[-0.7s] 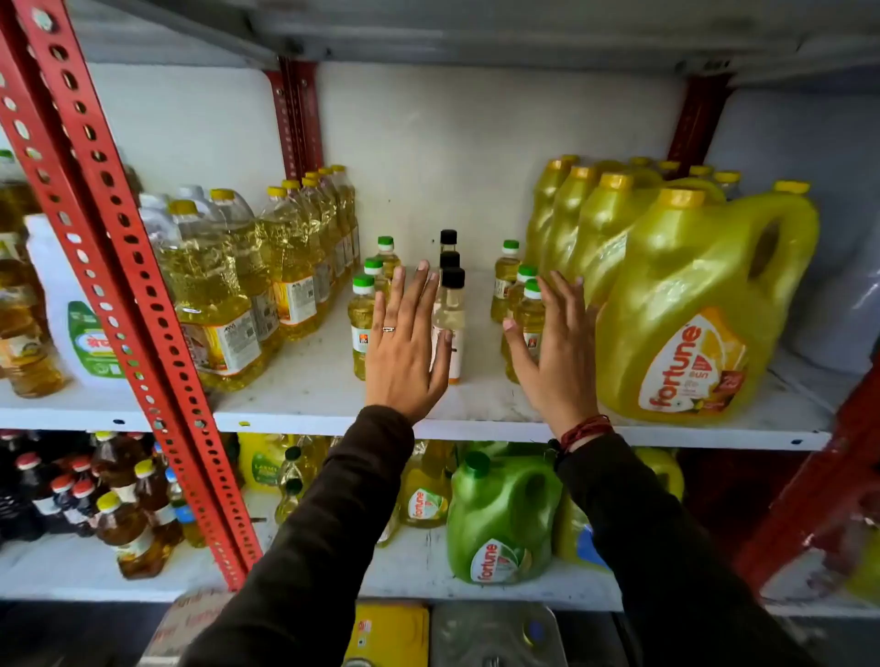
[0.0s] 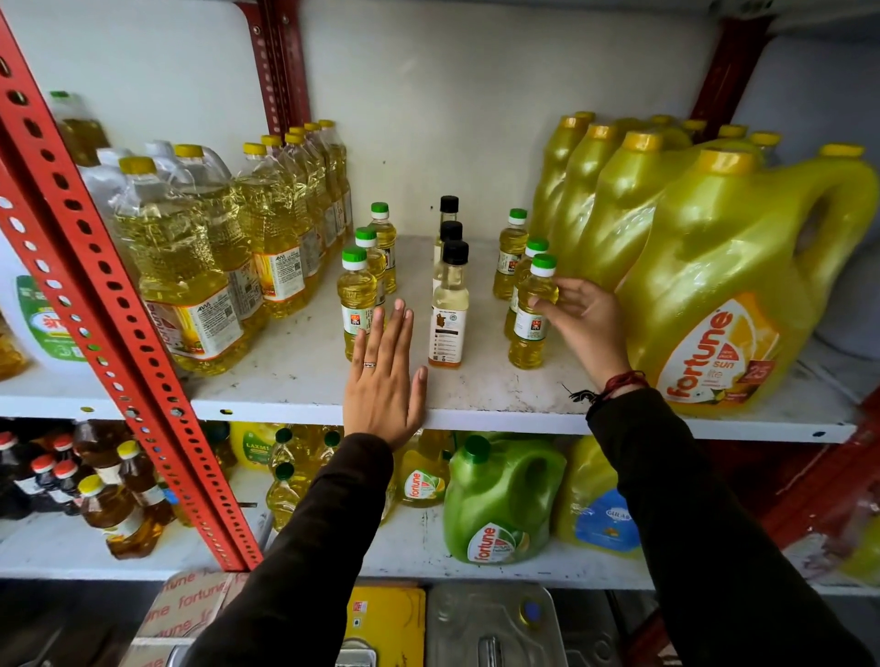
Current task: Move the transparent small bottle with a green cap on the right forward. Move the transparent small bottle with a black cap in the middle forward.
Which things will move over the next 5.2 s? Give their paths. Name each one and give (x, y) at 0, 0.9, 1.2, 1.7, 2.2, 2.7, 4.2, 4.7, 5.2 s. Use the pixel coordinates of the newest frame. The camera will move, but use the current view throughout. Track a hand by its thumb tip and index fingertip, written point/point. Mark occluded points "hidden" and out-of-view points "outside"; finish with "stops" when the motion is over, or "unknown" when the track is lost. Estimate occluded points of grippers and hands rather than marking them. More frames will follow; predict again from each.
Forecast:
small oil bottle with green cap: (532, 315) (534, 319) (534, 320) (547, 344) (555, 353) (556, 354) (560, 347) stops
right hand: (530, 306)/(549, 286) (517, 296)/(545, 282) (521, 302)/(539, 285) (532, 324)/(552, 306) (541, 334)/(561, 309) (541, 336)/(562, 313) (445, 297)/(452, 283) (429, 294)/(442, 285) (432, 294)/(442, 292)

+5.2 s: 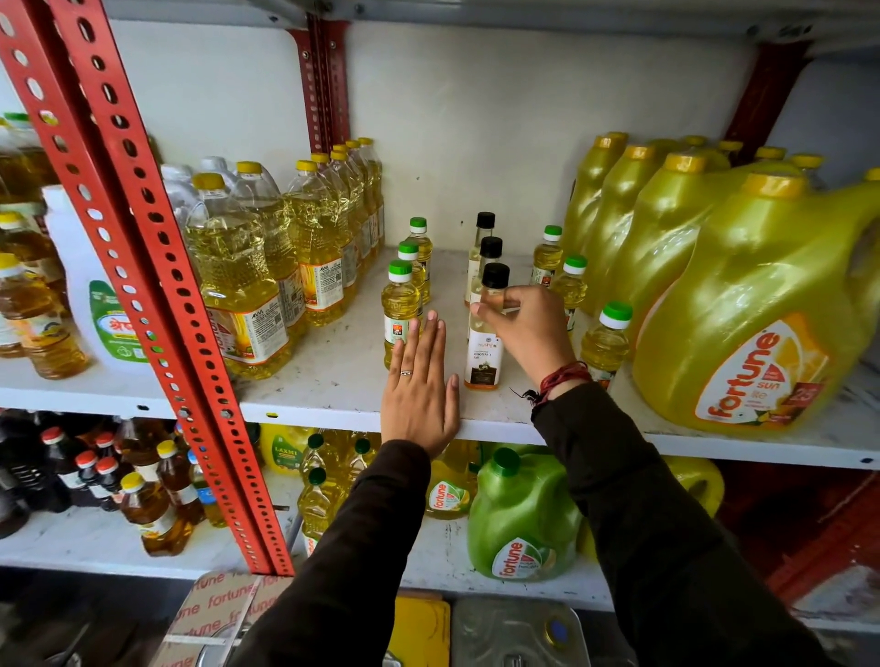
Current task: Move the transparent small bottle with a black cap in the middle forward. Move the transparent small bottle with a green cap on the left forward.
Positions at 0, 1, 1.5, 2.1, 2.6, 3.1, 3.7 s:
small clear bottle with black cap: (487, 330) (492, 357) (480, 343) stops
small oil bottle with green cap: (400, 314) (400, 314) (400, 314) (392, 319) (387, 319) (385, 334) (381, 351)
left hand: (452, 372)/(432, 321) (451, 373)/(432, 323) (352, 363)/(332, 315) (328, 370)/(314, 319) stops
right hand: (474, 305)/(483, 304) (469, 329)/(495, 320) (423, 249)/(461, 215) (383, 291)/(402, 282) (372, 289)/(391, 283) (370, 296)/(393, 294) (364, 308)/(388, 306)

